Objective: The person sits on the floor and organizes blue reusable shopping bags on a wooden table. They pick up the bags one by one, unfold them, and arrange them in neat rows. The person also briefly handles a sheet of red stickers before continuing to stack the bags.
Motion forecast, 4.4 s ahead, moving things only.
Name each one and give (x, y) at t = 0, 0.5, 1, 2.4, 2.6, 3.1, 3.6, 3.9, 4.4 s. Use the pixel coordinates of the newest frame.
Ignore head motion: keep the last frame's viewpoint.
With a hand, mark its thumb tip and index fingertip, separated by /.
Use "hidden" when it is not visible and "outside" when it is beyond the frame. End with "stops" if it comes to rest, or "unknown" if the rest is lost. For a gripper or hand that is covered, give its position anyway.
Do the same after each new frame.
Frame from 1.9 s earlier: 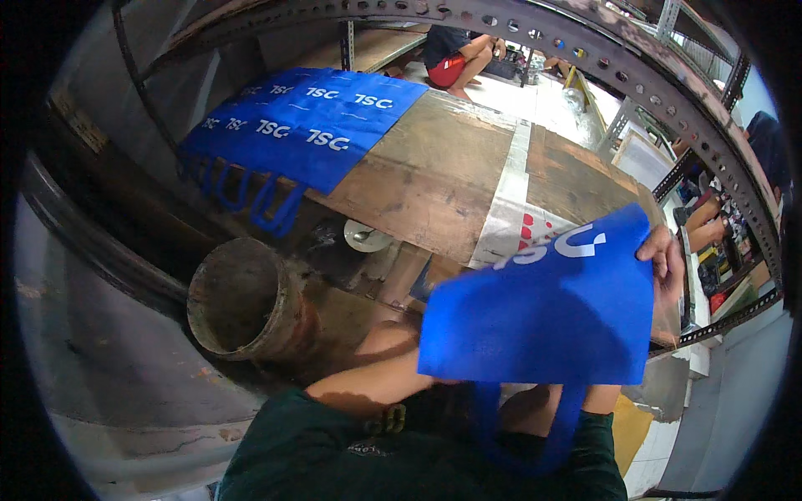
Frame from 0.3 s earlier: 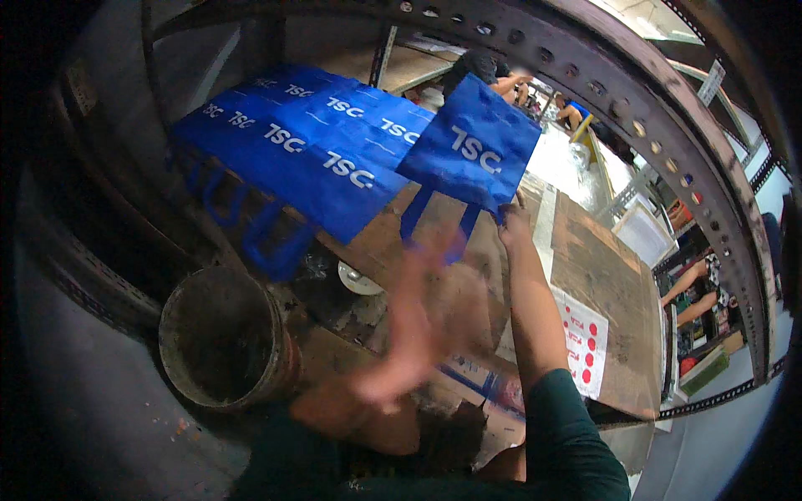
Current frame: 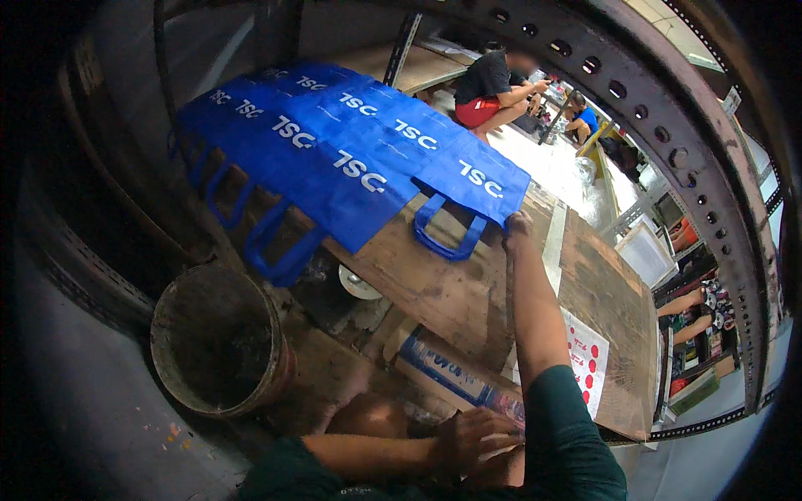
blue tote bag with white logo: (476, 182) (462, 176) (459, 172) (473, 167) stops
left hand: (509, 451)/(518, 441) (498, 413)/(504, 401) (499, 406)/(503, 395) (524, 447)/(536, 434) (537, 444)/(549, 430) (562, 453)/(576, 439) (563, 466)/(581, 452) (559, 468)/(576, 454) (557, 467)/(576, 453)
right hand: (511, 213)/(508, 206) (496, 205)/(494, 197) (495, 201)/(490, 196) (603, 394)/(614, 386) (589, 398)/(605, 388) (602, 402)/(617, 392) (613, 410)/(623, 401) stops

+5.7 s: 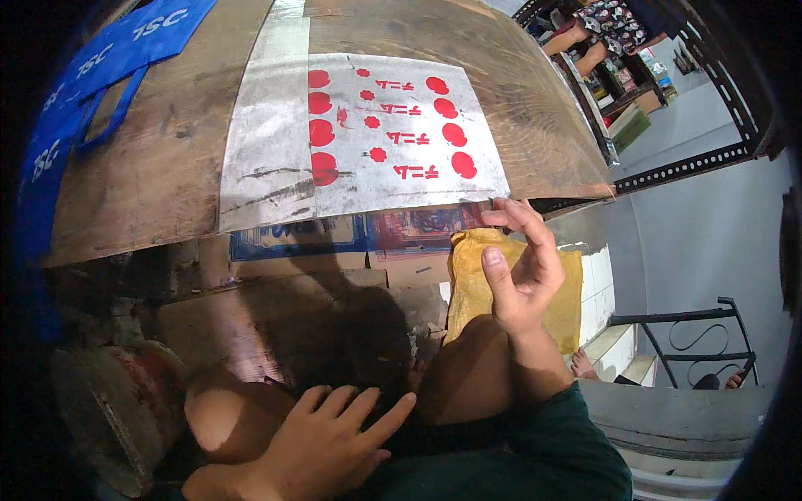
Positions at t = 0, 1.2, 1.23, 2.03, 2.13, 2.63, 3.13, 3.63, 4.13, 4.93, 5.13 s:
left hand: (380, 453)/(411, 398) (419, 479)/(445, 415) (421, 478)/(450, 415) (437, 488)/(459, 420) (434, 492)/(460, 428) (436, 473)/(483, 406) (407, 327)/(430, 191) (387, 322)/(400, 187) (390, 323)/(395, 180) (403, 323)/(409, 181) (389, 324)/(390, 190)
right hand: (482, 248)/(505, 205) (522, 221)/(531, 188) (522, 222)/(530, 191) (524, 234)/(564, 172) (526, 251)/(589, 174) (494, 282)/(576, 176) (528, 288)/(635, 193) (470, 303)/(538, 185) (465, 298)/(522, 189) (470, 300)/(605, 178) (460, 305)/(580, 181)

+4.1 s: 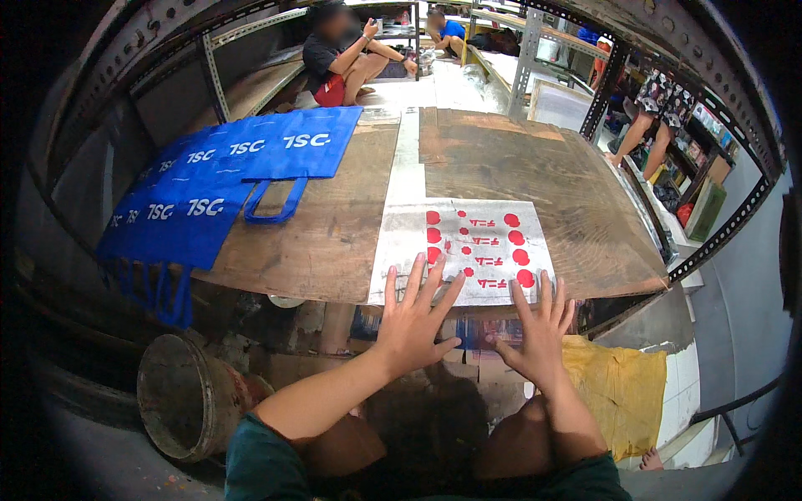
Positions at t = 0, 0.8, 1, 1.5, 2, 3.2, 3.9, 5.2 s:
right hand: (498, 339)/(521, 281) (494, 333)/(550, 270) (491, 337)/(540, 274) (516, 332)/(585, 297) (492, 333)/(527, 283) (485, 338)/(528, 278) (501, 329)/(526, 277) (491, 333)/(515, 280)

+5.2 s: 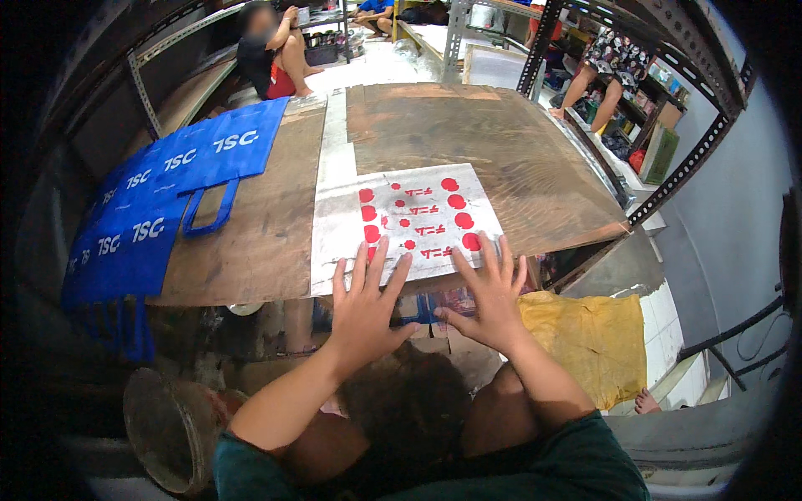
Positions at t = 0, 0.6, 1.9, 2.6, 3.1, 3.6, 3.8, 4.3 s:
right hand: (447, 311)/(462, 250) (440, 326)/(460, 255) (438, 326)/(474, 256) (446, 328)/(459, 256) (453, 316)/(474, 244) (495, 283)/(496, 257) (528, 276)/(526, 259) (726, 230)/(733, 227)

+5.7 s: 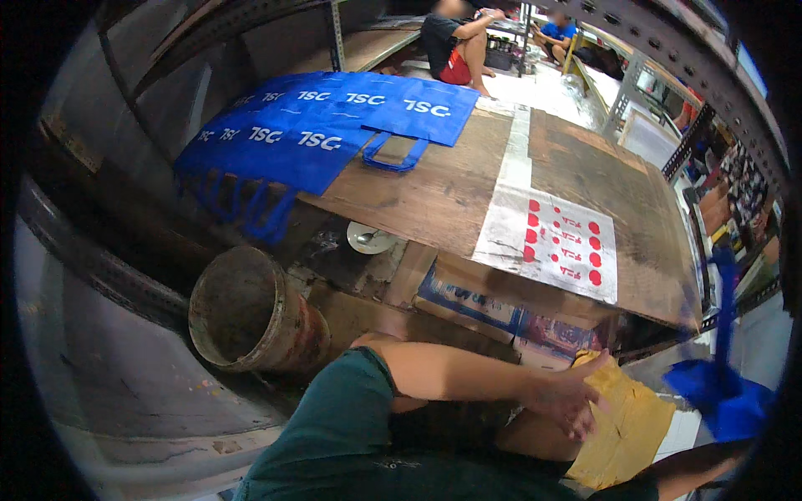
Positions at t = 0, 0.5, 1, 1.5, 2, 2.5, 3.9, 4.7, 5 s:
blue tote bag with white logo: hidden (512, 281) (418, 88) (386, 176) (382, 172) (374, 169) (380, 166) (388, 160) (388, 160)
left hand: (601, 354)/(606, 413) (445, 287)/(464, 284) (335, 91)/(339, 81) (318, 189)/(306, 173) (314, 182)/(300, 168) (304, 205)/(298, 178) (306, 210)/(300, 186) (510, 236)/(520, 183) (572, 270)/(573, 210)

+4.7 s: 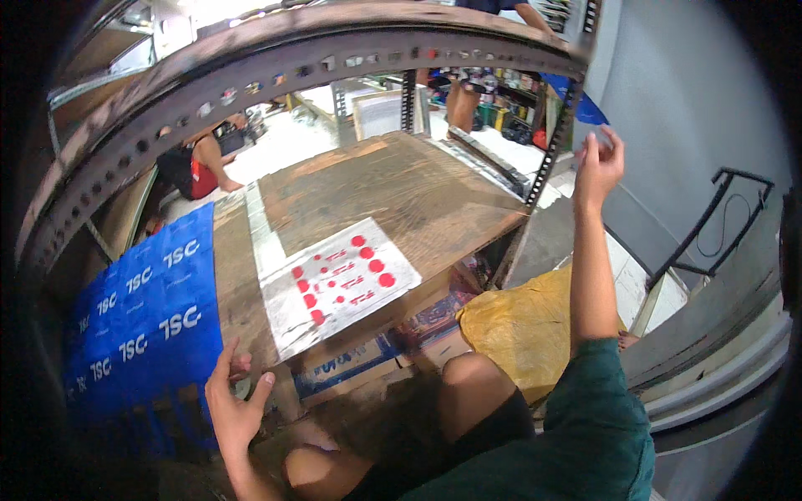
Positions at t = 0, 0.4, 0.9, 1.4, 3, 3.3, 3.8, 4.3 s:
blue tote bag with white logo: (584, 105) (600, 112) (607, 154) (629, 227) (227, 242) (229, 250) (227, 251) (223, 255)
left hand: (264, 382)/(234, 338) (322, 371)/(282, 324) (412, 370)/(378, 335) (494, 324)/(547, 344) (200, 316)/(158, 301) (348, 459)/(320, 437) (322, 433)/(304, 416) (341, 437)/(330, 419)
right hand: (588, 135)/(599, 127) (611, 100)/(623, 95) (625, 111)/(629, 107) (674, 215)/(678, 192) (275, 251)/(274, 235) (272, 243)/(270, 232) (268, 243)/(265, 238) (263, 249)/(261, 244)

